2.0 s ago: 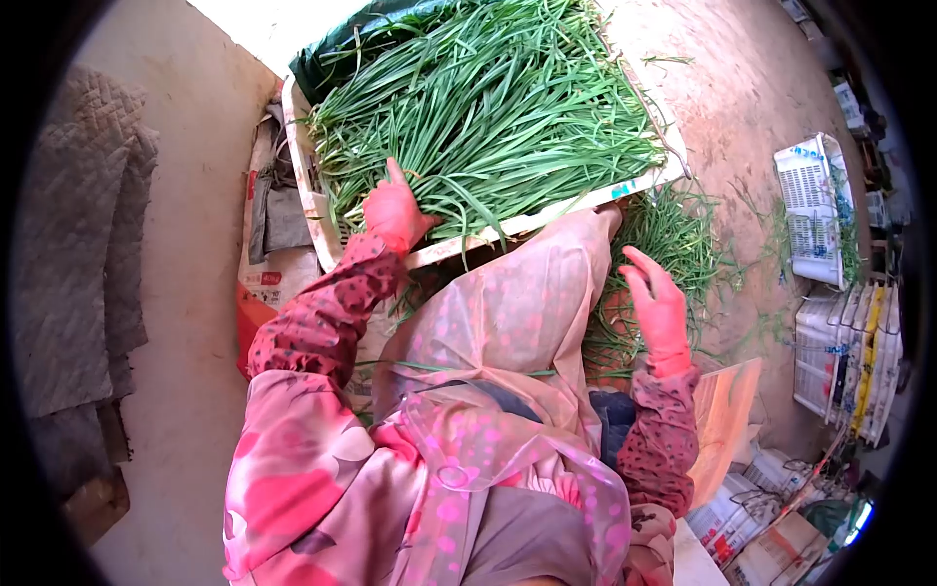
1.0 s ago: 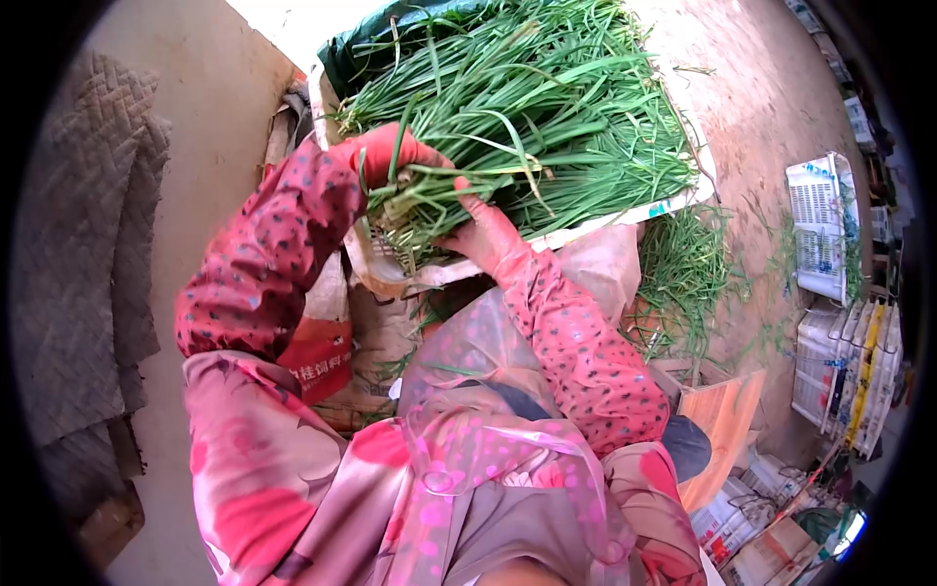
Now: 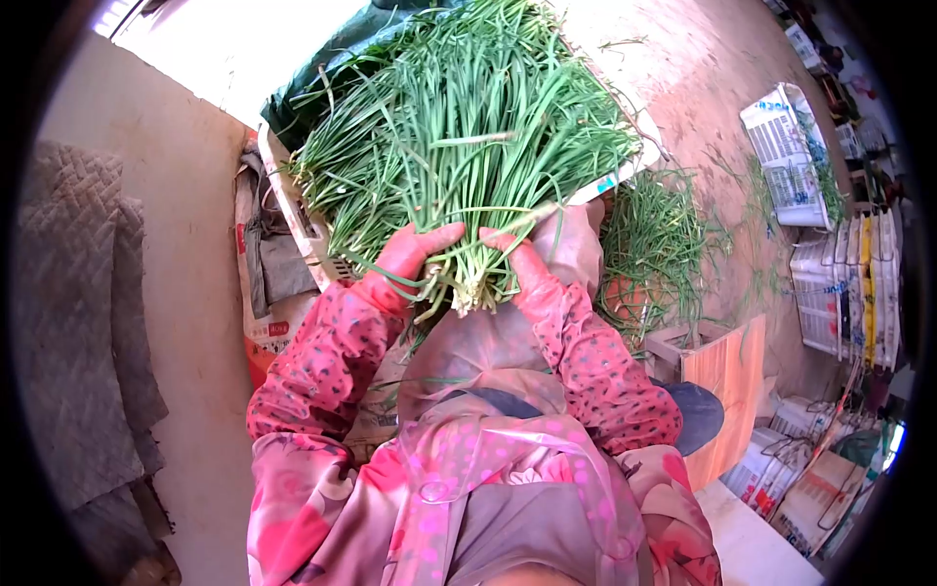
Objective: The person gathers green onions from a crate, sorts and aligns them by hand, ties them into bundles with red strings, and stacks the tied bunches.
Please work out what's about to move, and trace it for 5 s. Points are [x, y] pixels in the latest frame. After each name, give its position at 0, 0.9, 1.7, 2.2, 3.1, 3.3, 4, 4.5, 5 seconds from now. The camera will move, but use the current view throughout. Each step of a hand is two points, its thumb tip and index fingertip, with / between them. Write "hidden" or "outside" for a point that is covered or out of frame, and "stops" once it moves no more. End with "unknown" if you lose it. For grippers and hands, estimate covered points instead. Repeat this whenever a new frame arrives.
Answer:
bunch of green onions: [476, 183] [686, 232] [712, 274] [652, 273] [670, 300] [631, 340] [637, 317] [642, 320] [633, 332]
wire crate handle: [600, 81] [600, 81] [600, 81] [600, 81] [600, 81] [600, 81] [637, 57] hidden hidden
left hand: [456, 222]/[468, 226] [420, 255]/[389, 223] [694, 312]/[701, 283] [649, 321]/[659, 306] [650, 307]/[641, 338] [619, 309]/[641, 306] [643, 353]/[639, 358] [648, 336]/[643, 350] [639, 344]/[638, 351]
right hand: [486, 230]/[473, 231] [694, 285]/[651, 259] [715, 329]/[725, 299] [657, 306]/[673, 284] [660, 296]/[660, 289] [645, 333]/[649, 311] [682, 133]/[671, 136] [695, 274]/[687, 268] [646, 348]/[666, 326]

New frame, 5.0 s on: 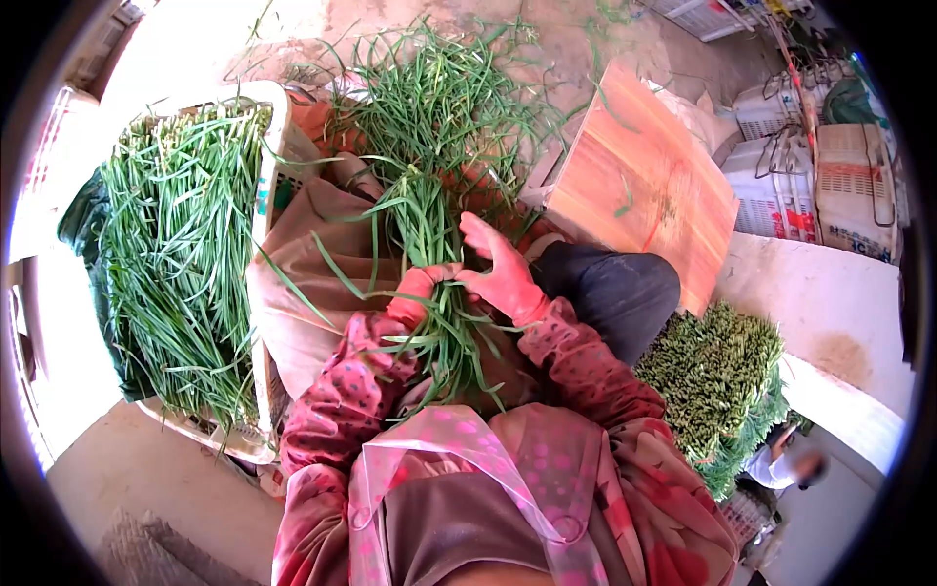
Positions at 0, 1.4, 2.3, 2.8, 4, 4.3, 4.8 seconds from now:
bunch of green onions: [435, 264] [387, 365] [403, 387] [402, 386] [362, 357] [301, 340] [313, 337]
single green onion stalk: hidden hidden hidden hidden [509, 267] [407, 258] [469, 276]
left hand: [453, 267]/[466, 270] [380, 453]/[347, 401] [354, 447]/[368, 397] [339, 449]/[358, 404] [346, 450]/[349, 428] [307, 432]/[308, 414] [307, 418]/[303, 391]
right hand: [459, 269]/[466, 218] [412, 306]/[421, 271] [455, 245]/[476, 234] [492, 250]/[494, 240] [456, 229]/[442, 251] [360, 289]/[355, 288] [402, 317]/[386, 306]

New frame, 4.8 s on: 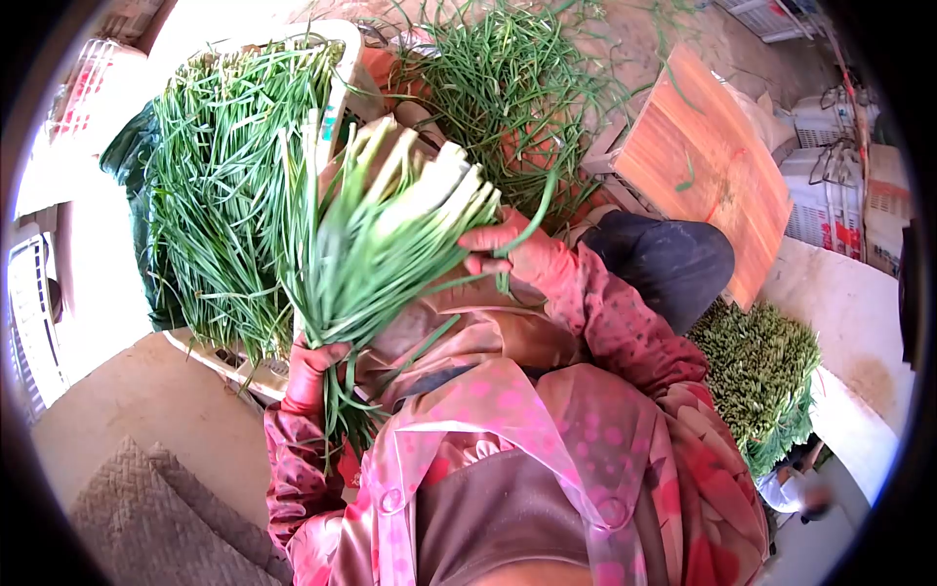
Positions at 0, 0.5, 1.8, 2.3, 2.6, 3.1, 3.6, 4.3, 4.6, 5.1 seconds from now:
bunch of green onions: [366, 264] [380, 255] [377, 256] [382, 257] [384, 258] [358, 255] [362, 246] [361, 250] stops
left hand: [346, 347]/[346, 319] [352, 331]/[351, 311] [346, 338]/[347, 324] [343, 337]/[348, 320] [343, 338]/[347, 324] [325, 324]/[327, 314] [330, 323]/[330, 303] [326, 326]/[330, 310] [327, 324]/[331, 310] [331, 330]/[333, 321]
right hand: [466, 245]/[450, 234] [501, 186]/[483, 189] [412, 177]/[403, 169] [497, 60]/[504, 67] [418, 107]/[427, 119] [446, 188]/[435, 193] [430, 116]/[425, 125] [390, 158]/[377, 163] [411, 164]/[386, 154] [551, 57]/[542, 50]

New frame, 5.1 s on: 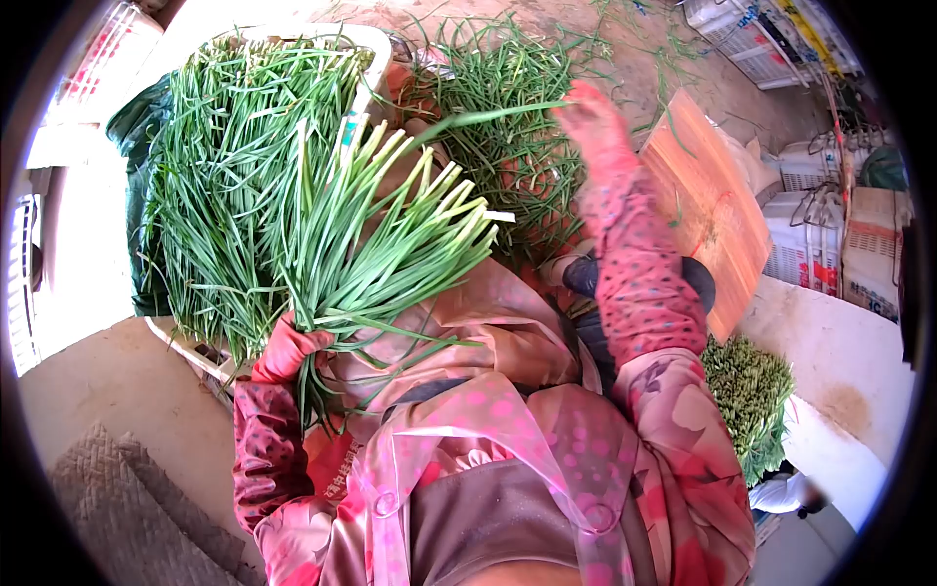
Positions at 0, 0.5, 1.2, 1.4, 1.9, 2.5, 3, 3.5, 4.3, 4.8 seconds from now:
bunch of green onions: [366, 261] [361, 266] [360, 274] [362, 274] [400, 243] [473, 312] [518, 302] [463, 299] [494, 307] [458, 302]
left hand: [330, 334]/[332, 325] [344, 349]/[343, 331] [345, 358]/[347, 343] [346, 357]/[350, 342] [388, 312]/[386, 303] [416, 400]/[409, 355] [513, 329]/[518, 283] [445, 298]/[455, 274] [488, 333]/[491, 289] [441, 324]/[457, 291]
right hand: [569, 95]/[561, 87] [553, 149]/[544, 151] [497, 174]/[500, 153] [490, 236]/[482, 229] [497, 248]/[492, 255] [512, 185]/[462, 186] [526, 188]/[485, 196] [530, 251]/[516, 214] [514, 224]/[517, 228] [529, 242]/[524, 226]

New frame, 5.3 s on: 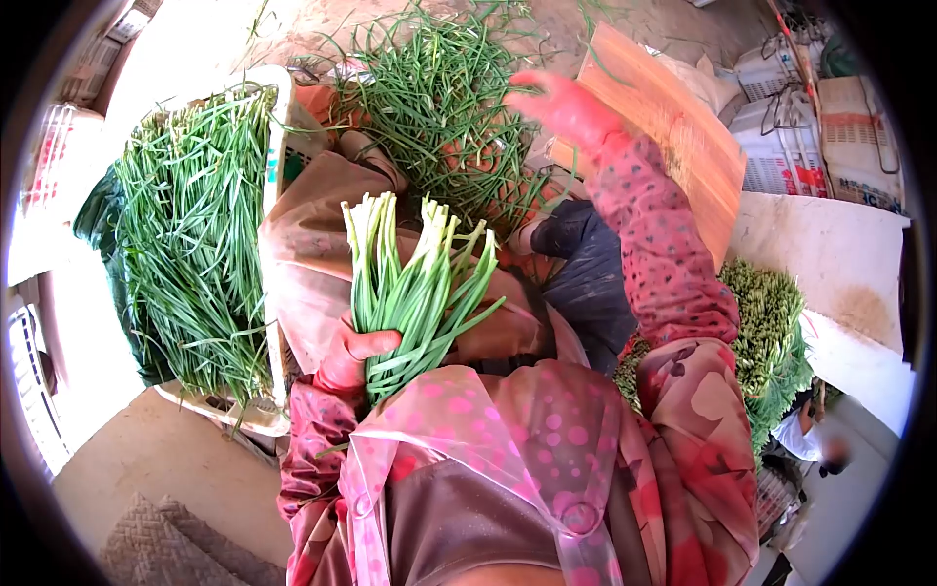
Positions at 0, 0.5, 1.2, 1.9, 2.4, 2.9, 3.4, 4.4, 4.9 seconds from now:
bunch of green onions: [410, 300] [405, 307] [399, 299] [421, 309] [554, 61] [551, 196] [422, 200] [412, 173] [375, 227]
left hand: [397, 340]/[407, 298] [389, 335]/[402, 296] [388, 311]/[398, 279] [429, 217]/[451, 234] [425, 339]/[435, 314] [494, 304]/[491, 259] [404, 184]/[486, 185] [341, 302]/[329, 254] [303, 339]/[283, 281]
right hand: [503, 105]/[501, 103] [505, 112]/[500, 141] [498, 196]/[475, 188] [427, 193]/[409, 175] outside [577, 24]/[597, 28] [435, 226]/[440, 208] [570, 125]/[549, 115] [394, 295]/[368, 272]

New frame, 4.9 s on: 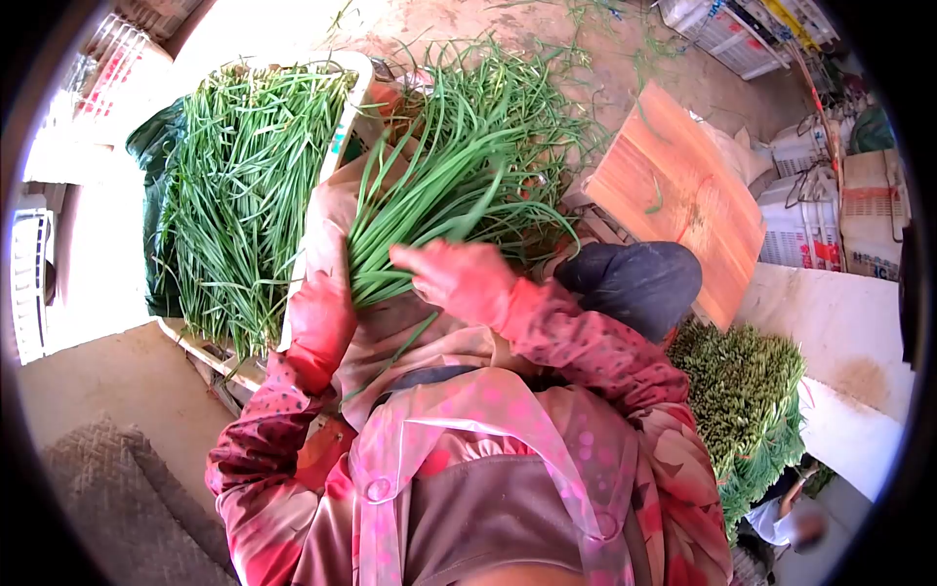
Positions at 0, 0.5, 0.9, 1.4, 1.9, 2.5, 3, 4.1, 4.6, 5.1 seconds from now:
bunch of green onions: [422, 212] [400, 240] [396, 239] [449, 286] [476, 330] [592, 303] [569, 280] [552, 298] [558, 300] [569, 298]
left hand: [327, 299]/[326, 237] [324, 321]/[317, 260] [321, 315]/[313, 255] [367, 308]/[373, 254] [419, 337]/[436, 270] [469, 244]/[460, 207] [531, 226]/[512, 173] [470, 194]/[494, 178] [505, 245]/[532, 234] [390, 92]/[389, 83]
right hand: [428, 269]/[411, 240] [436, 278]/[441, 263] [368, 341]/[376, 335] [371, 276]/[375, 243] [483, 356]/[466, 335] [603, 339]/[579, 314] [567, 328]/[554, 296] [563, 338]/[545, 318] [565, 339]/[547, 320] [575, 343]/[558, 316]

